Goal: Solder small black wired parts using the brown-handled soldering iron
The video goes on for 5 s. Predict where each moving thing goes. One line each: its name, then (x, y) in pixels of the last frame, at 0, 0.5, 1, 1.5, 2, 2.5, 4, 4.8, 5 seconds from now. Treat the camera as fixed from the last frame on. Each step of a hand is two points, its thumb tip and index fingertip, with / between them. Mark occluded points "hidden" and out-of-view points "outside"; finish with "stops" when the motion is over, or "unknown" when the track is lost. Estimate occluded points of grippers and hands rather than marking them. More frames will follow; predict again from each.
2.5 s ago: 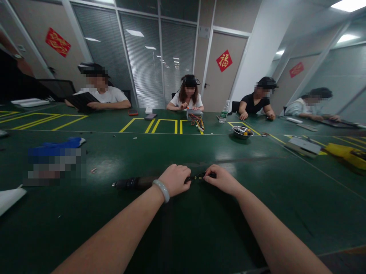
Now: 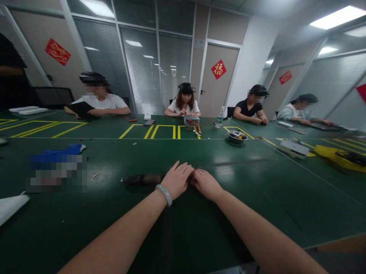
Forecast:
brown-handled corded soldering iron: (157, 180) (220, 177) (235, 176) (255, 175) (255, 175) (255, 175) (168, 156) (153, 168) (162, 174)
left hand: (187, 182)/(194, 173) (194, 191)/(197, 172) (193, 187)/(193, 175) (187, 181)/(191, 172) (188, 181)/(191, 171) (189, 181)/(191, 172) (185, 170)/(188, 164) (182, 173)/(183, 169) (191, 179)/(192, 175)
right hand: (194, 182)/(193, 180) (249, 182)/(249, 180) unknown

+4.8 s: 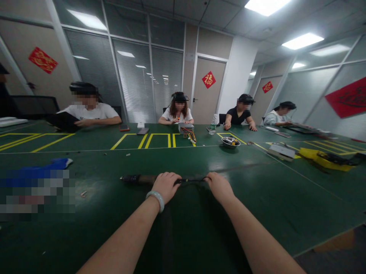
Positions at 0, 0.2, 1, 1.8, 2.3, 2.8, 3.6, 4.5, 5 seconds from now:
brown-handled corded soldering iron: (151, 180) (160, 186) (160, 186) (159, 186) (160, 186) (159, 186) (161, 185) (252, 181) (252, 181)
left hand: (181, 183)/(181, 179) (190, 189)/(191, 185) (188, 189)/(189, 186) (189, 189)/(189, 187) (190, 189)/(189, 187) (191, 189)/(190, 188) (187, 194)/(195, 175) (195, 201)/(202, 191) (189, 192)/(190, 180)
right hand: (207, 178)/(207, 181) (214, 171)/(212, 173) (197, 190)/(198, 189) (195, 189)/(196, 190) (195, 188)/(196, 188) (195, 189)/(196, 189) (200, 188)/(198, 186) (246, 184)/(248, 173) (189, 200)/(189, 180)

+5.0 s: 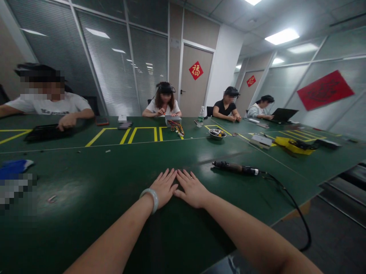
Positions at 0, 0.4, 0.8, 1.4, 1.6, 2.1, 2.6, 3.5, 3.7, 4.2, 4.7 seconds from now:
brown-handled corded soldering iron: (236, 167) (236, 167) (236, 167) (236, 167) (236, 167) (224, 164) (215, 161) (126, 178) (127, 179) (140, 177) (143, 179)

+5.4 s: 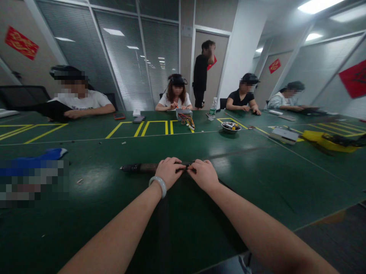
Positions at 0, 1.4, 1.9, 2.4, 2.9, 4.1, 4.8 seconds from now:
brown-handled corded soldering iron: (153, 167) (152, 168) (152, 168) (150, 168) (150, 168) (148, 168) (194, 168)
left hand: (182, 170)/(185, 167) (182, 170)/(183, 169) (182, 173)/(186, 162) (183, 171)/(187, 162) (182, 170)/(186, 162) stops
right hand: (190, 169)/(190, 170) (187, 169)/(187, 169) (187, 169)/(188, 169) (187, 169)/(188, 169) (188, 168)/(188, 168) (187, 167)/(186, 167) (219, 167)/(219, 167)

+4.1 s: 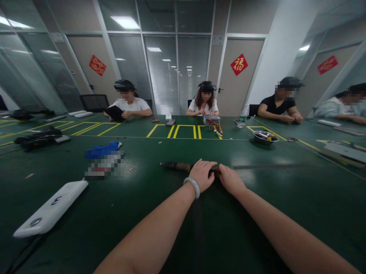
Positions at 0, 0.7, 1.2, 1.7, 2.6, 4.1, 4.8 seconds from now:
brown-handled corded soldering iron: (188, 167) (227, 175) (255, 177) (305, 179) (305, 179) (305, 179) hidden
left hand: (213, 173)/(218, 165) (213, 173)/(219, 166) (216, 180)/(219, 179) (215, 182)/(217, 181) (214, 182)/(215, 180) (97, 159)/(91, 166) (72, 170)/(73, 178)
right hand: (218, 173)/(217, 172) (254, 179)/(253, 179) unknown

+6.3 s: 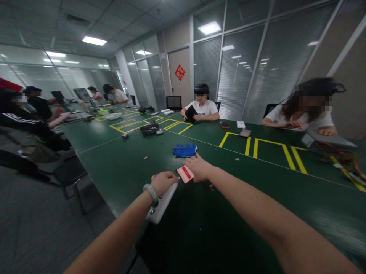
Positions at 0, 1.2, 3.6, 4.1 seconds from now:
smartphone with red and white screen: (189, 170) (195, 164) stops
left hand: (178, 178)/(176, 183) (186, 177)/(179, 177) (199, 172)/(189, 159) (211, 174)/(201, 157)
right hand: (195, 180)/(184, 166) (328, 207)/(343, 177) unknown

